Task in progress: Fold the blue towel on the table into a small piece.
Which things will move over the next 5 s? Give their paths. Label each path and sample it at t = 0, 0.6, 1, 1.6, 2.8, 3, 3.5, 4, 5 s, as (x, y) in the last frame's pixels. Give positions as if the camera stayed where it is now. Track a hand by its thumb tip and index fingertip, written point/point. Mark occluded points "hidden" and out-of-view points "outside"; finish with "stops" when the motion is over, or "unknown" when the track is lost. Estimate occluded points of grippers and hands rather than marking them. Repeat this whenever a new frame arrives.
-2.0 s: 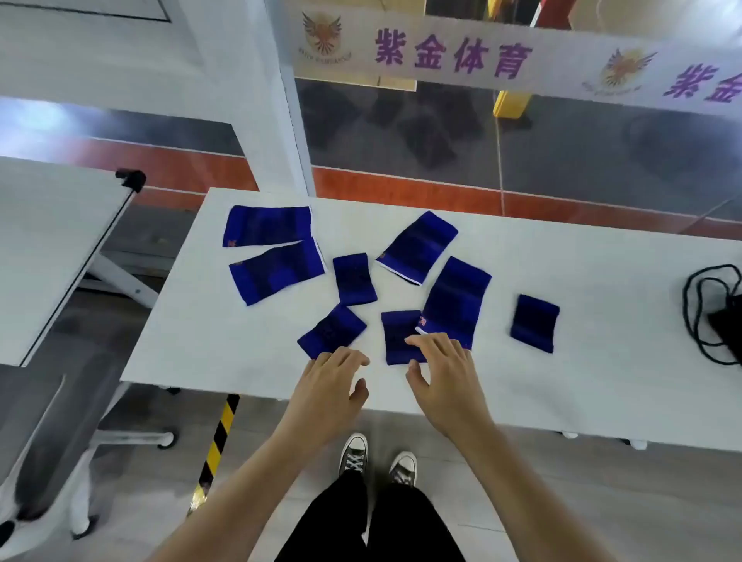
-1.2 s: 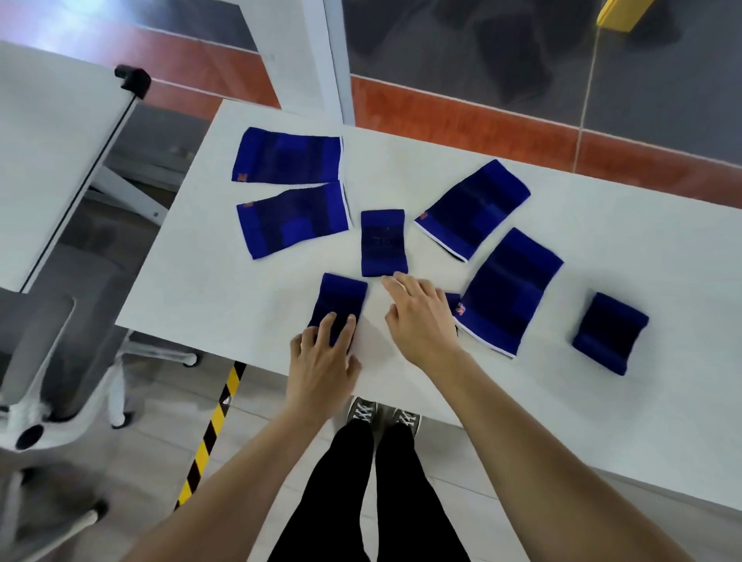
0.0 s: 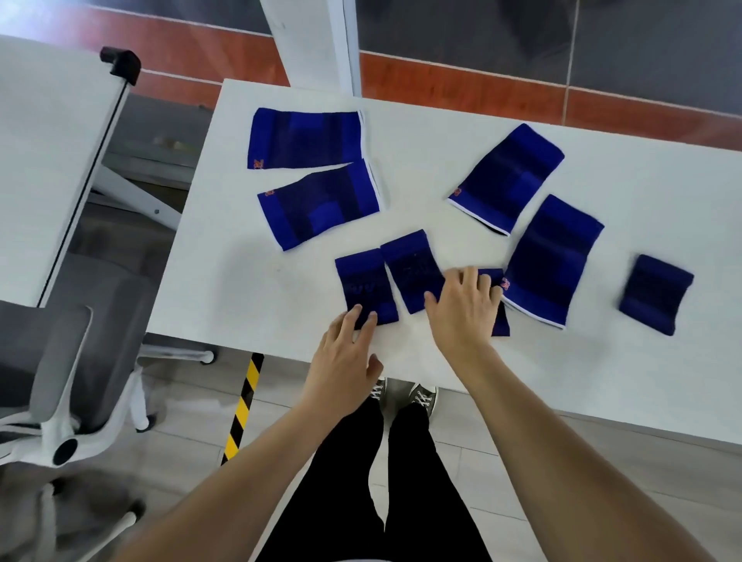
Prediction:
small blue wristband: (366, 285) (376, 286) (372, 290) (377, 291) (387, 292) (386, 290) (381, 284) (373, 272) (366, 272)
small blue wristband: (413, 269) hidden hidden hidden (387, 280) (386, 290) (381, 285) (372, 272) (366, 275)
small blue wristband: (496, 304) (496, 304) (496, 304) (496, 304) (496, 304) (496, 304) (496, 304) (496, 304) (474, 309)
left hand: (371, 355)/(369, 315) (352, 260)/(355, 260) (350, 267)/(349, 261) (352, 271)/(345, 261) (379, 309)/(373, 291) (376, 288)/(365, 274) (370, 280)/(364, 268) (355, 268)/(348, 253) (458, 356)/(447, 324)
right hand: (433, 294)/(452, 282) (408, 295)/(407, 292) (397, 304)/(402, 303) (401, 307)/(413, 303) (405, 309)/(407, 310) (404, 291)/(411, 293) (408, 290)/(406, 269) (420, 298)/(421, 272) (609, 335)/(642, 301)

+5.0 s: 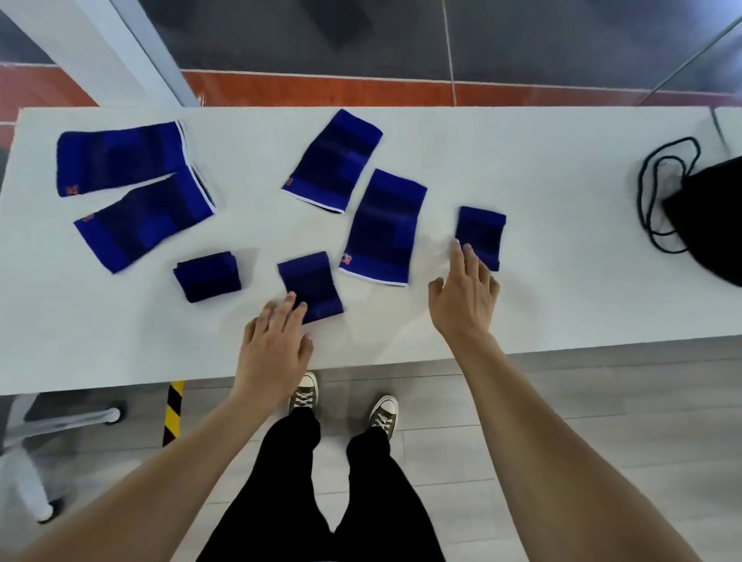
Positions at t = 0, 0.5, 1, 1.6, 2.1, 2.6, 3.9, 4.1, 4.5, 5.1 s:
small blue wristband: (311, 286) (308, 291) (309, 291) (305, 295) (310, 298) (314, 300) (304, 301) (303, 305) (297, 306) (297, 301)
small blue wristband: (480, 236) (451, 282) (450, 283) (308, 303) (307, 295) (311, 298) (302, 301) (301, 305) (294, 304) (295, 299)
left hand: (306, 335)/(298, 308) (320, 344)/(303, 314) (324, 335)/(321, 313) (280, 284)/(279, 278) (286, 280)/(282, 274) (288, 285)/(286, 282) (291, 340)/(296, 317) (288, 340)/(295, 318) (286, 326)/(289, 312) (278, 299)/(277, 291)
right hand: (441, 282)/(460, 245) (461, 314)/(462, 296) (471, 295)/(474, 286) (338, 299)/(339, 297) (334, 298)/(337, 296) (344, 295)/(344, 294) (325, 310)/(330, 315) (323, 314)/(328, 318) (315, 328)/(312, 307) (306, 296)/(306, 287)

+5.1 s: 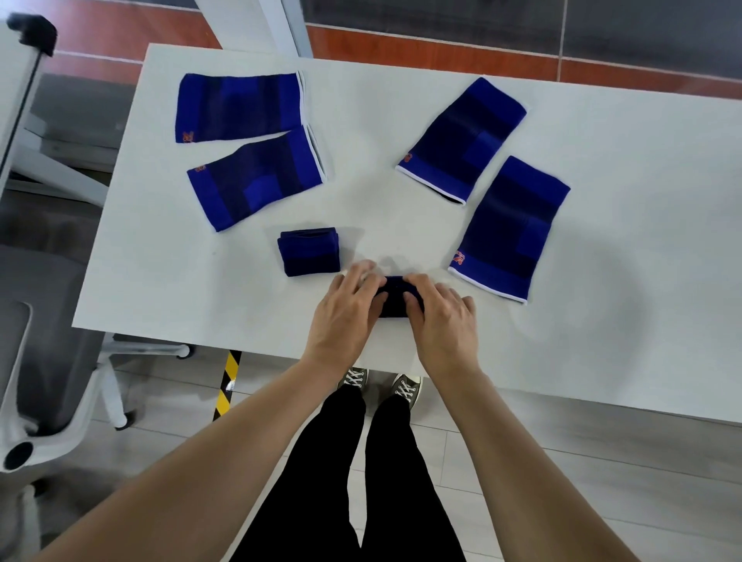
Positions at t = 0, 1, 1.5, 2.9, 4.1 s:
small blue wristband: (398, 297) (382, 242) (367, 241) stops
small blue wristband: (398, 294) (382, 239) (367, 239) stops
blue sleeve with white trim: (463, 139) (463, 139) (463, 139) (480, 154) (532, 224)
blue sleeve with white trim: (510, 228) (514, 212) (537, 196) (611, 211) (645, 213)
left hand: (380, 292)/(379, 282) (362, 239)/(360, 227) (442, 245)/(453, 233) (469, 217)/(469, 194) (513, 183)/(507, 163)
right hand: (411, 294)/(411, 283) (438, 262)/(470, 247) (519, 240)/(510, 244) (569, 269)/(578, 238) (602, 281)/(597, 269)

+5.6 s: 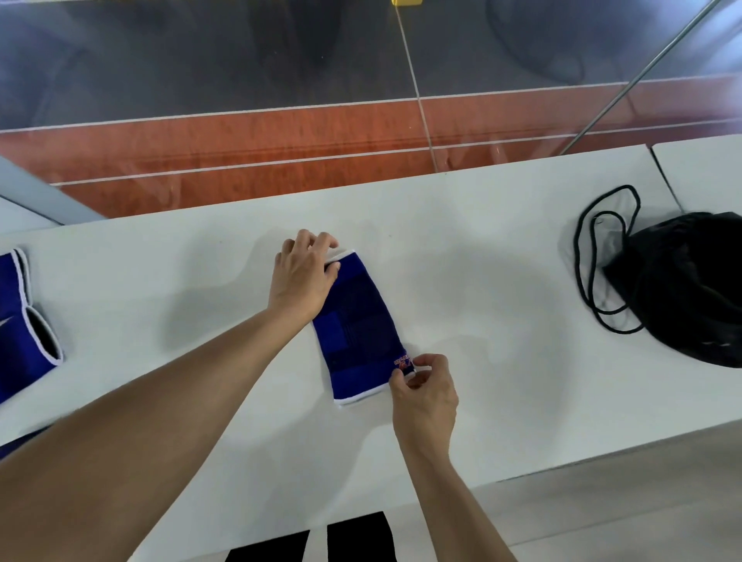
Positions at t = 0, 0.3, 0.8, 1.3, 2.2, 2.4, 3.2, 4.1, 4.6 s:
blue sleeve with white trim: (358, 328) (350, 325) (353, 335) (356, 355) (352, 343) (353, 336) (353, 330) (366, 253) (371, 254)
blue sleeve with white trim: hidden hidden (353, 342) (357, 361) (354, 360) (353, 340) (353, 331) (366, 253) (371, 256)
left hand: (333, 266)/(333, 250) (342, 396)/(353, 357) (333, 424)/(349, 367) (331, 457)/(338, 424) (329, 378)/(328, 369) (322, 344)/(322, 350) (336, 365)/(335, 329) (355, 279)/(354, 244) (191, 326)/(198, 295)
right hand: (402, 368)/(413, 363) (408, 362)/(412, 368) (406, 375)/(402, 375) (424, 409)/(410, 390) (390, 365)/(388, 364) (385, 343)/(391, 357) (374, 363)/(371, 340) (376, 292)/(384, 253) (273, 296)/(267, 264)

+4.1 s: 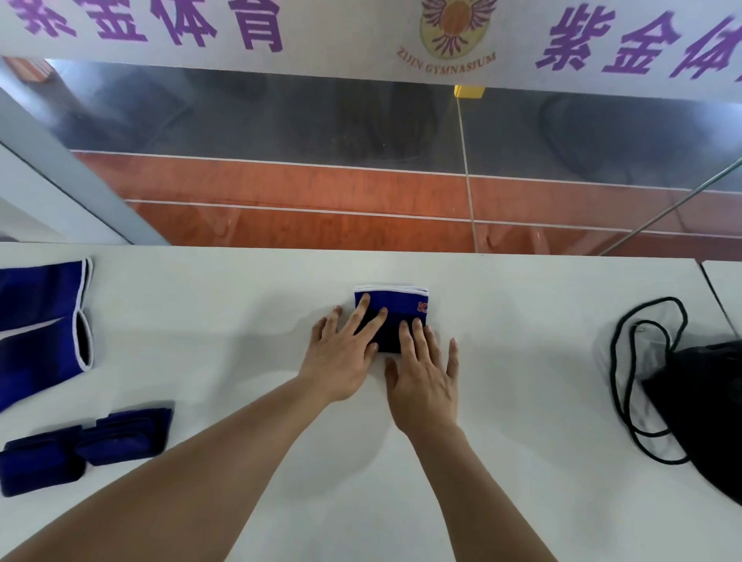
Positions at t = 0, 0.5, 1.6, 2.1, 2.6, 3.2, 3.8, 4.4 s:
blue sleeve with white trim: (42, 294) (42, 294) (38, 293) (149, 276) (236, 311) (254, 446) (262, 480) (258, 487)
blue sleeve with white trim: (41, 359) (41, 359) (68, 349) (229, 309) (314, 356) (338, 439) (348, 455) (346, 466)
left hand: (376, 342)/(382, 307) (212, 360)/(226, 331) (2, 333)/(24, 308) (133, 315)/(154, 288) (231, 368)/(249, 334) (268, 539)/(284, 478) (217, 462)/(223, 420) (212, 468)/(215, 427)
right hand: (395, 359)/(409, 321) (294, 346)/(296, 313) (32, 357)/(51, 334) (215, 332)/(235, 299) (307, 406)/(322, 366) (352, 496)/(358, 449) outside/(321, 542) outside/(371, 548)

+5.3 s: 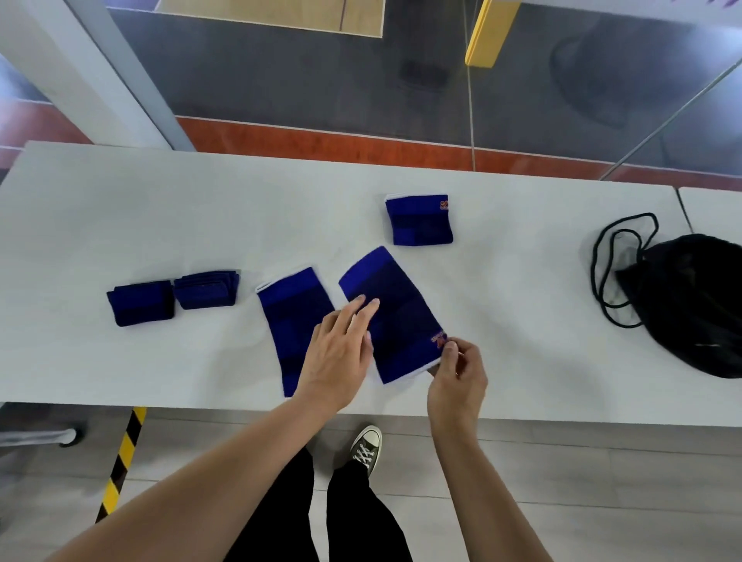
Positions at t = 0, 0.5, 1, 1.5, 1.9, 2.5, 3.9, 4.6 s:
blue sleeve with white trim: (296, 321) (296, 321) (315, 338) (320, 350) (399, 319) (408, 317) (381, 323) (372, 305)
blue sleeve with white trim: (394, 314) (404, 322) (402, 313) (402, 313) (402, 313) hidden (384, 343) (373, 312)
left hand: (368, 335)/(376, 304) (374, 341)/(383, 310) (284, 321)/(292, 295) (269, 313)/(273, 293) (356, 262)/(365, 260) (367, 267)/(373, 262) (357, 367)/(368, 347) (349, 302)/(337, 317)
right hand: (454, 348)/(443, 346) (418, 388)/(418, 362) (358, 372)/(370, 368) (359, 365)/(362, 359) (442, 351)/(443, 344) (446, 347)/(451, 347) (410, 370)/(405, 339) (403, 314)/(404, 326)

